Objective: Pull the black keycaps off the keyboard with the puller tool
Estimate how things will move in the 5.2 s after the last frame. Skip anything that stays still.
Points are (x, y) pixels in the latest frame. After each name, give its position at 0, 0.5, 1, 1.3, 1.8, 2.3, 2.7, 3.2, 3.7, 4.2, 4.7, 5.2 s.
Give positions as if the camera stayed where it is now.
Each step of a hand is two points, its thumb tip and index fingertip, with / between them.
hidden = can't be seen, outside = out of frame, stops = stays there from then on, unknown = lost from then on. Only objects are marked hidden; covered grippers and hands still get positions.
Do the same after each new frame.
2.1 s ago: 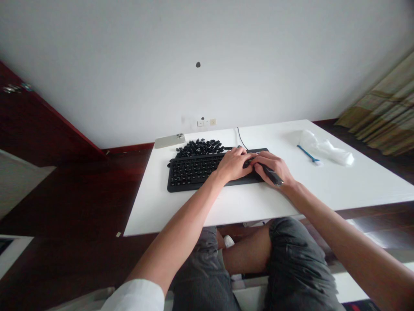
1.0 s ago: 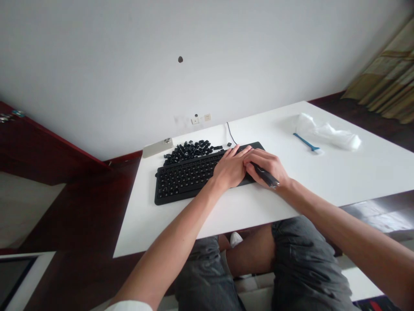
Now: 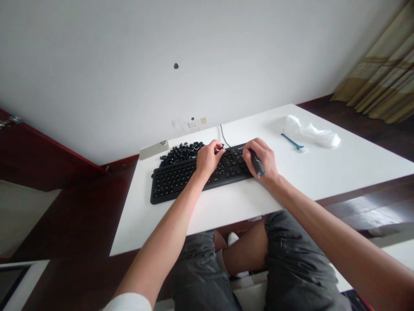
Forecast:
black-handled keycap puller tool: (256, 163) (258, 162) (256, 161) (257, 161) (254, 161) (247, 164) (257, 158) (258, 161) (256, 160) (255, 161) (250, 164) (254, 154)
left hand: (224, 151)/(223, 148) (222, 145)/(223, 147) (215, 142)/(220, 142) (212, 145)/(220, 145) (232, 166)/(229, 159) (236, 166)/(232, 163) (249, 164)/(243, 169) (232, 153)/(230, 157) (210, 147)/(213, 145) (235, 165)/(233, 163) (226, 162)/(230, 164) (227, 162)/(230, 162)
right hand: (245, 151)/(245, 155) (244, 150)/(245, 156) (245, 150)/(245, 156) (245, 149)/(246, 156) (242, 150)/(243, 157) (238, 154)/(246, 163) (243, 147)/(250, 158) (236, 157)/(237, 160) (240, 155)/(241, 160) (240, 155)/(239, 158) (239, 160)/(235, 163) (241, 155)/(237, 159)

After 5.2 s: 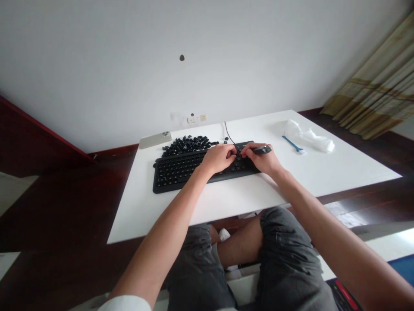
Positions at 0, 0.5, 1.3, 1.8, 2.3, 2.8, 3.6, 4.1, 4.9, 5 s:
black-handled keycap puller tool: (260, 150) (251, 162) (260, 169) (259, 171) (270, 165) (274, 152) (260, 154) (252, 144) (248, 146) (247, 151)
left hand: (233, 157)/(236, 157) (226, 148)/(235, 146) (243, 160)/(249, 150) (243, 163)/(249, 157) (246, 157)/(249, 154) (223, 142)/(220, 141) (232, 146)/(227, 155) (234, 146)/(230, 155) (231, 143)/(227, 154) (228, 143)/(227, 151)
right hand: (248, 151)/(243, 155) (242, 160)/(239, 164) (244, 162)/(244, 165) (243, 161)/(245, 168) (256, 149)/(255, 158) (260, 140)/(254, 147) (246, 145)/(244, 146) (235, 140)/(234, 142) (233, 145)/(231, 148) (232, 147)/(230, 151)

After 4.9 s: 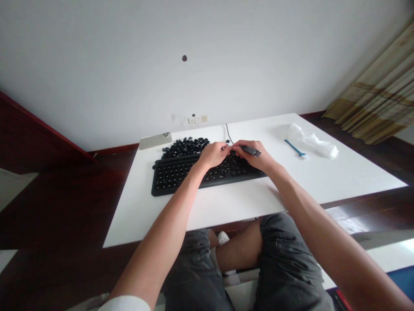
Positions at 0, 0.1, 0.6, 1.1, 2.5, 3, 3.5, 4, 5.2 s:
black-handled keycap puller tool: (250, 150) (249, 155) (256, 166) (258, 169) (266, 157) (269, 154) (269, 157) (270, 154) (256, 160)
black keycap: hidden hidden hidden hidden hidden (234, 158) (210, 139) (214, 135) (214, 135)
left hand: (232, 147)/(228, 157) (228, 146)/(227, 155) (229, 158)/(237, 152) (240, 163)/(247, 153) (241, 156)/(241, 155) (240, 160)/(241, 158) (208, 138)/(209, 139) (234, 153)/(233, 155) (240, 175)/(237, 165)
right hand: (234, 149)/(232, 152) (233, 151)/(231, 154) (239, 164)/(236, 163) (240, 161)/(241, 168) (257, 146)/(254, 152) (259, 142)/(257, 150) (258, 144)/(257, 152) (254, 142)/(252, 150) (242, 152)/(246, 163)

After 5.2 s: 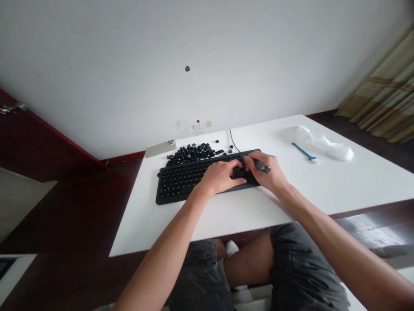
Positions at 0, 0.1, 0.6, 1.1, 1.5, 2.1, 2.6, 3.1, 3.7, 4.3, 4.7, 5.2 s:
black-handled keycap puller tool: (261, 166) (262, 166) (265, 166) (275, 160) (276, 159) (264, 162) (291, 151) (294, 154) (267, 164) (264, 165) (263, 186) (269, 196)
left hand: (245, 182)/(242, 171) (247, 182)/(243, 171) (247, 182)/(245, 172) (248, 183)/(241, 175) (248, 181)/(242, 174) (244, 181)/(240, 174) (247, 185)/(240, 174) (244, 181)/(241, 174) (243, 181)/(240, 174) (244, 181)/(239, 172) (246, 182)/(241, 174) (248, 180)/(257, 164)
right hand: (246, 158)/(251, 170) (247, 158)/(251, 170) (249, 161)/(252, 171) (260, 155)/(258, 166) (263, 152)/(263, 163) (254, 156)/(257, 168) (274, 139)/(273, 152) (264, 146)/(265, 155) (246, 164)/(249, 170) (244, 171)/(249, 176) (247, 181)/(251, 186) (248, 183)/(248, 188)

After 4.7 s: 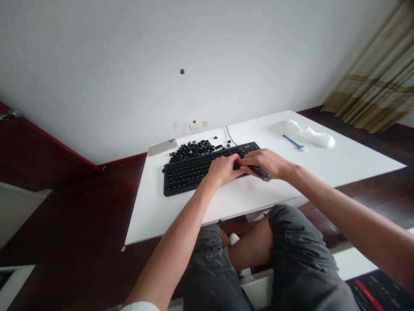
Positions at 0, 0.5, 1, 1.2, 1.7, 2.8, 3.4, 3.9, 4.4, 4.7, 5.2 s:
black-handled keycap puller tool: (259, 172) (265, 180) (265, 184) (271, 188) (272, 158) (263, 163) (251, 161) (251, 167) (250, 167) (254, 172) (261, 185)
left hand: (245, 171)/(239, 165) (246, 170)/(253, 155) (248, 171)/(257, 158) (248, 170)/(257, 159) (244, 155)/(245, 153) (239, 166)/(234, 164) (234, 173)/(234, 170) (237, 174)/(236, 169) (239, 176)/(235, 170) (239, 174)/(236, 170) (244, 172)/(244, 164)
right hand: (246, 169)/(250, 174) (247, 170)/(246, 175) (246, 172)/(248, 174) (248, 172)/(250, 175) (263, 146)/(262, 146) (247, 153)/(253, 159) (242, 149)/(248, 158) (240, 154)/(248, 162) (240, 155)/(248, 162) (239, 158)/(249, 166) (242, 171)/(246, 178)

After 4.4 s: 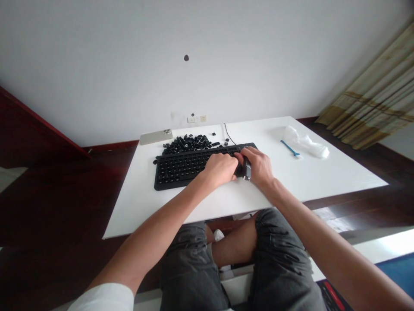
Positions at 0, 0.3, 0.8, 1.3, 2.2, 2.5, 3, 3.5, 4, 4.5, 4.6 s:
black-handled keycap puller tool: (246, 168) (250, 174) (256, 188) (254, 190) (266, 164) (265, 157) (260, 159) (249, 166) stops
left hand: (234, 176)/(230, 169) (234, 174)/(231, 170) (239, 172)/(240, 165) (240, 172)/(250, 160) (240, 156)/(239, 154) (206, 142)/(208, 140) (240, 168)/(235, 166) (239, 171)/(237, 171) (240, 171)/(236, 163) (238, 172)/(237, 171) (238, 172)/(237, 171)
right hand: (238, 155)/(244, 163) (237, 158)/(246, 167) (238, 172)/(240, 179) (237, 172)/(242, 179) (261, 146)/(262, 158) (258, 146)/(260, 157) (251, 148)/(256, 159) (244, 153)/(249, 162) stops

